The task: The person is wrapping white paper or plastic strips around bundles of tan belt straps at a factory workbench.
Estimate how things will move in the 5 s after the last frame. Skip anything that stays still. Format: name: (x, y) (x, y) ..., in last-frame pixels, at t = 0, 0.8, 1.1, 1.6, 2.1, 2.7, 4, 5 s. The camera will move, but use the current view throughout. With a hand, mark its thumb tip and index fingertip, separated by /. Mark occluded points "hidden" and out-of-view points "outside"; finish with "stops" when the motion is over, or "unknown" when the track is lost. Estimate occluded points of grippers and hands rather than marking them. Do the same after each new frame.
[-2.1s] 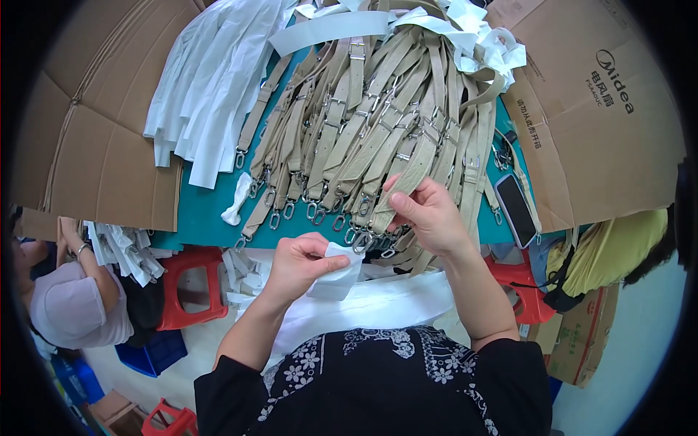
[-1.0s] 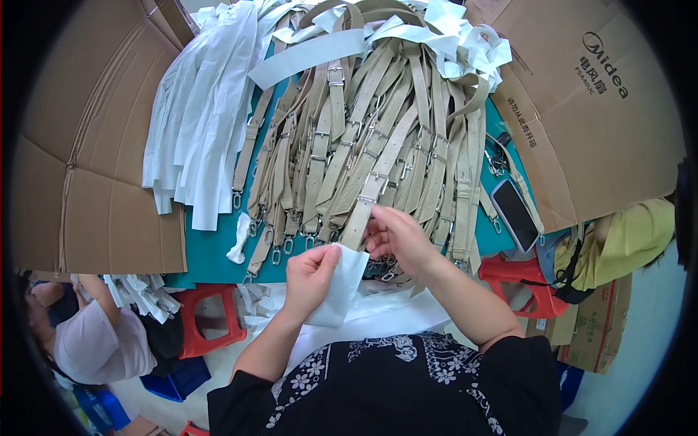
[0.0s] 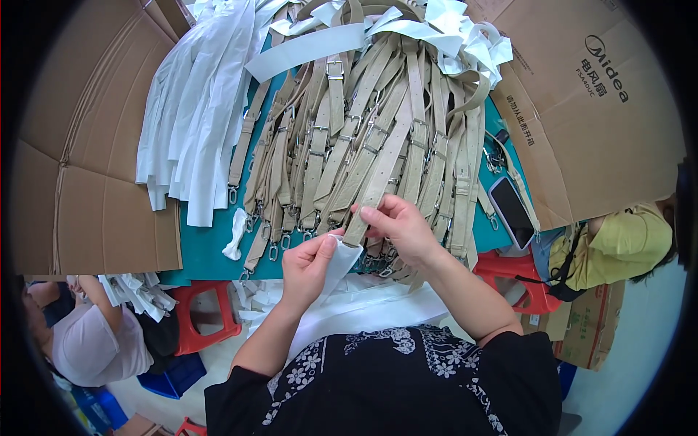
tan belt strap: (385, 169) (494, 2) (503, 53) (385, 135) (348, 67) (272, 9) (245, 111) (305, 83)
white wrapping sleeve: (338, 270) (319, 150) (310, 179) (299, 275) (272, 238) (245, 251) (199, 293) (271, 262)
left hand: (334, 241)/(341, 233) (236, 308)/(250, 282) (171, 336)/(166, 326) (285, 225)/(279, 195) (267, 166)/(276, 161) (222, 141)/(230, 148) (183, 232)/(184, 241) (259, 229)/(261, 237)
right hand: (359, 221)/(354, 213) outside (483, 56)/(478, 47) (347, 191)/(350, 167) (359, 39)/(338, 32) outside (278, 40)/(257, 53) (267, 196)/(257, 191)

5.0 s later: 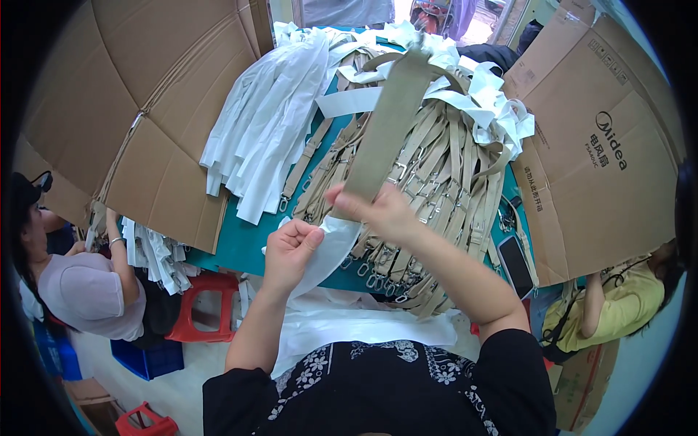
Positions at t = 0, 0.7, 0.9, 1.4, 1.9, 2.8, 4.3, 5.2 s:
tan belt strap: (387, 131) (371, 197) (347, 219) (346, 232) hidden hidden hidden hidden
white wrapping sleeve: (325, 256) (322, 259) (321, 260) (323, 267) (404, 343) (375, 333) stops
tan belt strap: hidden hidden hidden hidden hidden hidden (412, 184) (424, 209)
white wrapping sleeve: hidden hidden hidden hidden hidden (340, 299) (351, 288) (354, 282)
left hand: (318, 231)/(316, 238) (315, 237)/(315, 241) (314, 237)/(314, 240) (322, 248)/(318, 244) (294, 341)/(290, 341) (340, 327)/(339, 319) (344, 281)/(342, 281) (351, 283)/(349, 278)
right hand: (341, 203)/(330, 199) (381, 172)/(361, 178) (333, 223)/(321, 219) (340, 238)/(330, 240) (548, 299)/(540, 295) (362, 318)/(359, 295) (410, 164)/(423, 167) (431, 186)/(420, 172)

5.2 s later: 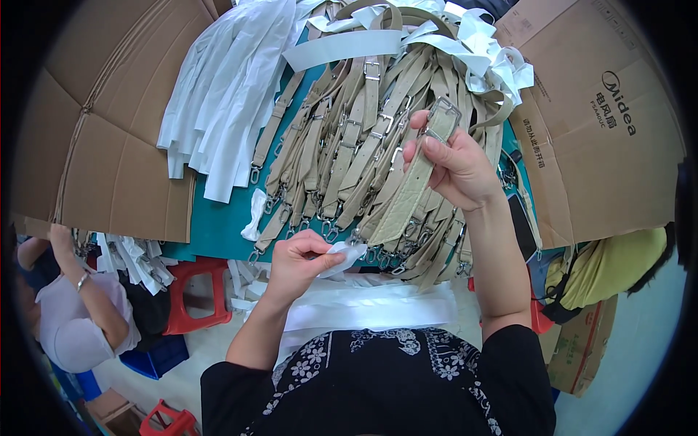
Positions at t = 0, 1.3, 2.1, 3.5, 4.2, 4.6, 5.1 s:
tan belt strap: (420, 169) (398, 146) (478, 107) (408, 158) (376, 157) (387, 173) (377, 192)
white wrapping sleeve: (341, 258) (336, 234) (379, 193) (335, 254) (325, 247) (322, 258) (320, 255)
left hand: (339, 259)/(335, 254) (326, 204)/(334, 205) (316, 255)/(339, 222) (343, 226)/(345, 217) (315, 224)/(316, 229) (310, 242)/(307, 249) (310, 236)/(311, 241)
right hand: (428, 140)/(412, 124) (355, 197)/(333, 188) (454, 122)/(434, 102) (410, 159)/(392, 153) (372, 153)/(359, 146) (384, 167)/(358, 163) (374, 184)/(344, 179)

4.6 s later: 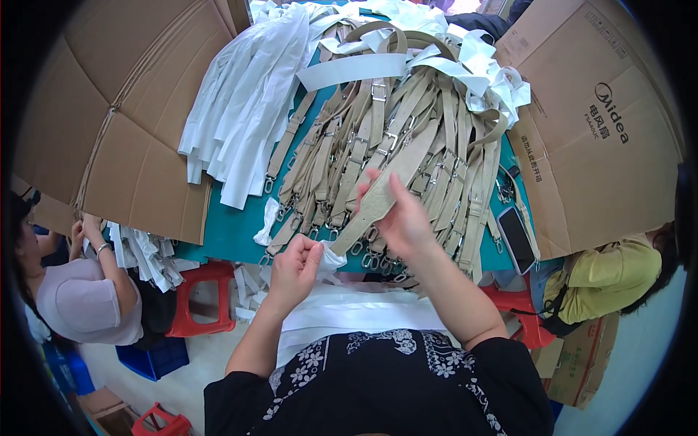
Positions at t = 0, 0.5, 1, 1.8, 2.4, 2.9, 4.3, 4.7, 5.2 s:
tan belt strap: (390, 185) (381, 202) (379, 208) (348, 247) hidden hidden hidden hidden hidden
white wrapping sleeve: (330, 261) (329, 258) (324, 264) (332, 272) (404, 333) (365, 329) stops
tan belt strap: hidden hidden hidden hidden hidden (434, 192) (421, 181) (424, 181) (422, 176)
left hand: (319, 247)/(316, 254) (319, 241)/(320, 247) (315, 249)/(315, 255) (325, 257)/(322, 246) (309, 336)/(298, 340) (269, 246)/(264, 242) (296, 284)/(293, 274) (295, 280)/(285, 267) (286, 285)/(289, 281)
right hand: (388, 180)/(365, 176) (379, 194)/(352, 190) (423, 169)/(392, 164) (354, 248)/(337, 255) (540, 299)/(533, 295) (494, 288)/(492, 297) (417, 193)/(415, 195) (417, 192)/(416, 195) (415, 195)/(409, 195)

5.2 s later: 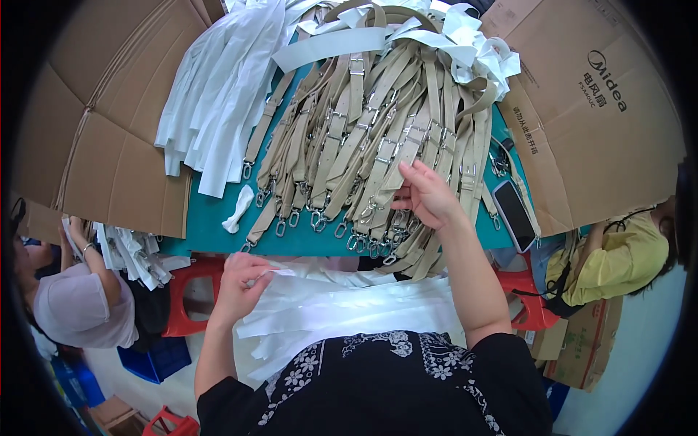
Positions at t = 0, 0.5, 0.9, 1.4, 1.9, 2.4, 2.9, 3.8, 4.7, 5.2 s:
tan belt strap: (410, 150) (415, 165) (408, 164) (390, 170) (360, 179) (357, 183) (352, 190) (359, 186) (392, 151) (403, 168)
white wrapping sleeve: (278, 275) (333, 247) (335, 247) (338, 249) (299, 249) (298, 253) (303, 259) (302, 247) (282, 253) (316, 237)
left hand: (269, 272)/(271, 268) (338, 247)/(338, 243) (338, 243)/(335, 245) (339, 228)/(344, 239) (299, 225)/(301, 242) (295, 234)/(304, 230) (305, 238)/(308, 222) (298, 232)/(298, 228) (265, 235)/(263, 237) (307, 223)/(305, 226)
right hand: (400, 167)/(394, 168) (398, 199)/(388, 183) (380, 207)/(376, 187) (349, 230)/(344, 221) (321, 229)/(321, 221) (322, 200)/(319, 196) (321, 202)/(320, 201) (317, 222)/(312, 217) (382, 130)/(336, 134) (366, 177)/(324, 167)

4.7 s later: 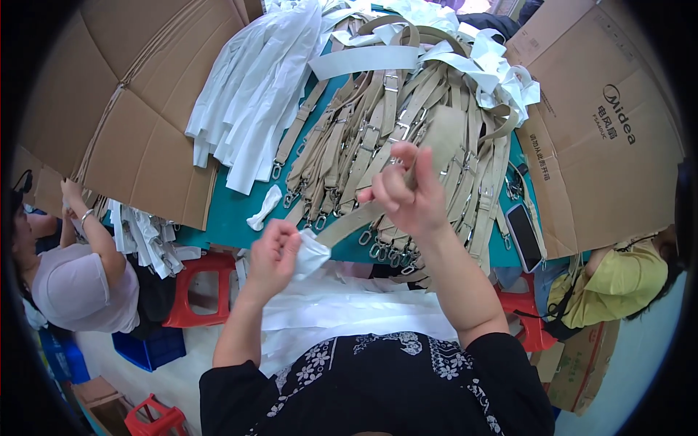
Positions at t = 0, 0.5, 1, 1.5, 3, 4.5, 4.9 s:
tan belt strap: (420, 169) (429, 185) (421, 192) (456, 161) (295, 174) (425, 207) (536, 310)
white wrapping sleeve: (310, 255) (344, 243) (351, 244) (346, 248) (197, 255) (353, 245) (401, 337)
left hand: (295, 236)/(292, 238) (337, 228)/(334, 231) (344, 230)/(341, 230) (340, 226)/(336, 228) (175, 224)/(174, 225) (305, 256)/(308, 253) (302, 332)/(296, 334)
right hand: (422, 150)/(381, 149) (404, 191)/(363, 177) (468, 149)/(444, 141) (464, 158)/(434, 138) (386, 115)/(332, 116) (413, 222)/(408, 210) (528, 309)/(524, 304)

